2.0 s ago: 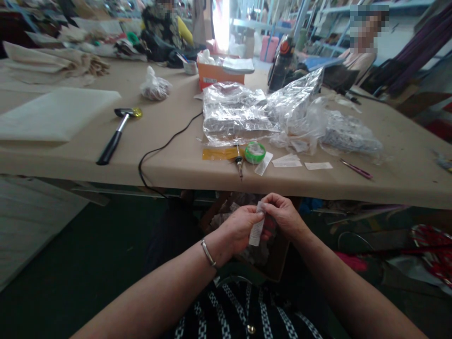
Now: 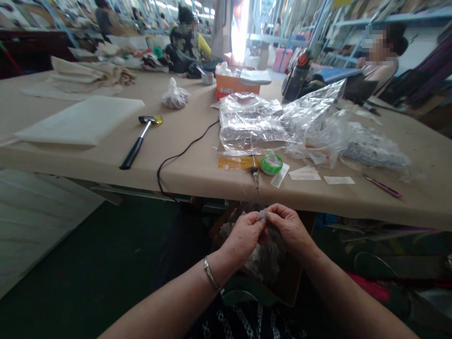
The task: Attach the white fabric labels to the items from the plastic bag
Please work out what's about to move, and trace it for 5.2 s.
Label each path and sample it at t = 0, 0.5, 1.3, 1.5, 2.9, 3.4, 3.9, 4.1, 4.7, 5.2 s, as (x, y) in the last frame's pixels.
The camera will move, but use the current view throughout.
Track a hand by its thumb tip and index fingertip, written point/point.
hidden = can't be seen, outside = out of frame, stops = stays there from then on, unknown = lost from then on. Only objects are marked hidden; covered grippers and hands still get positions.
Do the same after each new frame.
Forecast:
white fabric label: (262, 217) (258, 199) (258, 196) (258, 196) hidden hidden hidden hidden hidden hidden
white fabric label: hidden hidden hidden hidden hidden (275, 176) (280, 180) (276, 183) (288, 214) (279, 231)
left hand: (270, 218)/(269, 230) (257, 197)/(259, 202) (255, 194)/(259, 199) (255, 193)/(259, 198) unknown
right hand: (265, 215)/(267, 218) (261, 198)/(262, 201) (261, 194)/(261, 198) (262, 194)/(262, 198) unknown

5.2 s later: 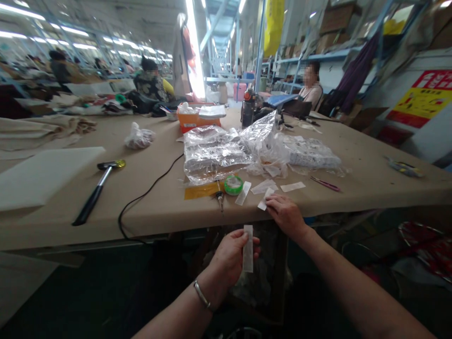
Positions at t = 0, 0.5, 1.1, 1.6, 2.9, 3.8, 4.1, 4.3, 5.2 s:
white fabric label: (248, 249) (252, 248) (252, 246) (251, 252) (248, 251) (249, 272) (248, 273) (246, 268) (237, 265)
white fabric label: (266, 199) (251, 248) hidden hidden hidden hidden hidden hidden hidden
white fabric label: hidden hidden (295, 185) (297, 195) hidden hidden hidden hidden hidden
left hand: (250, 234)/(252, 233) (258, 234)/(257, 233) (256, 234)/(258, 233) (255, 238)/(256, 237) (251, 237)/(254, 236) (260, 262)/(263, 265) (261, 262)/(260, 265) (257, 257)/(256, 263) (247, 252)/(249, 254)
right hand: (268, 206)/(265, 205) (257, 254)/(252, 257) (278, 210)/(276, 196) (297, 203)/(292, 200) (257, 246)/(255, 236) (256, 264)/(243, 254) (252, 259)/(243, 248) (252, 248)/(246, 235) (242, 242)/(246, 244)

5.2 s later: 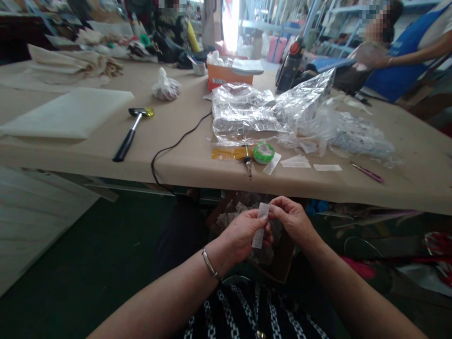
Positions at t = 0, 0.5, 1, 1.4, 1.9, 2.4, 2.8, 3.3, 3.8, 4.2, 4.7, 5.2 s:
white fabric label: (260, 226) (253, 201) (250, 188) (250, 185) (250, 182) hidden hidden hidden hidden hidden hidden hidden
white fabric label: hidden hidden hidden hidden hidden (267, 164) (270, 163) (272, 169) (266, 206) (266, 211) (269, 214) (272, 209)
white fabric label: hidden hidden hidden hidden hidden hidden hidden hidden (298, 158) (295, 169) (294, 171) (273, 206)
left hand: (272, 216)/(273, 219) (261, 203)/(261, 209) (248, 185)/(251, 189) (247, 183)/(251, 187) (247, 180)/(251, 184) (244, 195)/(246, 191) (243, 205)/(246, 207) (262, 202)/(261, 207) (274, 194)/(275, 196) (272, 199)/(275, 201) (276, 201)/(279, 200) (275, 201)/(279, 199)
right hand: (268, 207)/(270, 211) (256, 197)/(257, 201) (252, 185)/(252, 189) (253, 183)/(253, 187) (253, 180)/(253, 184) (266, 167)/(262, 164) (274, 160)/(275, 163) (275, 181)/(269, 181) (283, 181)/(287, 166) (293, 180)/(291, 181) (293, 181)/(288, 175) (277, 220)/(268, 217)

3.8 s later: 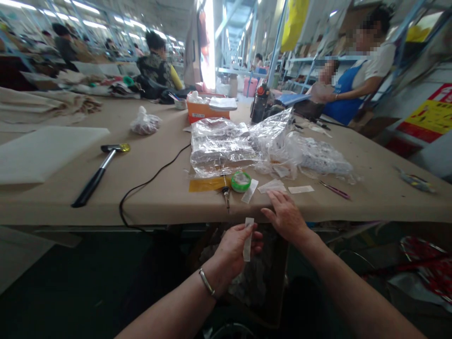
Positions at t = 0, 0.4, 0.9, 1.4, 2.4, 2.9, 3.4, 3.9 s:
white fabric label: (248, 239) (249, 244) (252, 248) (253, 244) (252, 250) (255, 250) (248, 254) (248, 254)
white fabric label: (273, 186) (272, 197) (271, 199) (251, 241) hidden hidden hidden hidden
white fabric label: hidden hidden hidden hidden (300, 189) (286, 213) (247, 253) hidden
left hand: (254, 225)/(256, 226) (254, 230)/(256, 231) (257, 233)/(261, 231) (256, 232)/(258, 231) (257, 236)/(259, 235) (259, 236)/(265, 236) (254, 240)/(258, 239) (253, 240)/(255, 239)
right hand: (262, 210)/(264, 194) (272, 208)/(270, 209) (272, 209)/(267, 202) (257, 256)/(248, 255) (290, 206)/(296, 190) (289, 223)/(284, 221) (255, 264)/(249, 267) (255, 268)/(246, 266)

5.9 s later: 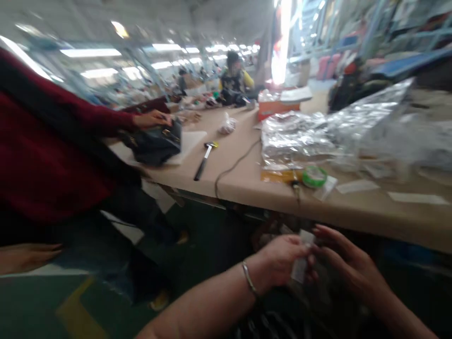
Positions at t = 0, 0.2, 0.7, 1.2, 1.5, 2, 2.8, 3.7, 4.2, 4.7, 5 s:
white fabric label: (302, 256) (310, 258) (312, 257) (323, 271) (324, 271) (314, 259) (306, 254) (302, 213) (303, 208) stops
left hand: (325, 252)/(323, 256) (324, 247)/(321, 251) (331, 251)/(327, 255) (344, 268)/(341, 272) (344, 267)/(341, 273) (336, 255)/(332, 260) (328, 246)/(321, 251) (301, 210)/(303, 215) (301, 206)/(303, 211) stops
right hand: (324, 250)/(318, 232) (326, 247)/(320, 229) (321, 247)/(314, 228) (342, 267)/(319, 252) (343, 264)/(325, 254) (325, 251)/(317, 233) (317, 238)/(311, 223) (303, 211)/(305, 216) (307, 208)/(306, 210) (306, 205)/(306, 208) (305, 209)/(305, 210)

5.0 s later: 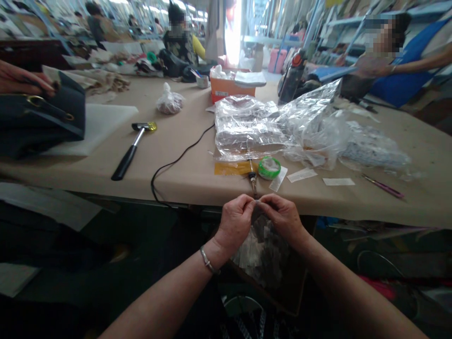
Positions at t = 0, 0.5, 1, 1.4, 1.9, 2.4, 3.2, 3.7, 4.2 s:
white fabric label: hidden (275, 186) (272, 224) (268, 237) (277, 238) (277, 242) (270, 243) (275, 249) (271, 242)
white fabric label: hidden hidden hidden (301, 175) (276, 238) (276, 241) hidden hidden hidden
white fabric label: hidden hidden hidden hidden hidden hidden (332, 187) (277, 234) (270, 239)
left hand: (253, 203)/(256, 210) (255, 221)/(257, 221) (284, 216)/(282, 217) (277, 222)/(276, 223) (282, 222)/(287, 222) (284, 225)/(287, 226) (278, 228)/(280, 226) (281, 231)/(286, 227) (277, 226)/(284, 225)
right hand: (259, 206)/(259, 206) (278, 197)/(274, 189) (283, 235)/(275, 232) (291, 196)/(294, 181) (284, 249)/(276, 250) (283, 253)/(276, 254) (327, 200)/(327, 189) (287, 251)/(280, 250) (278, 254)/(271, 255)

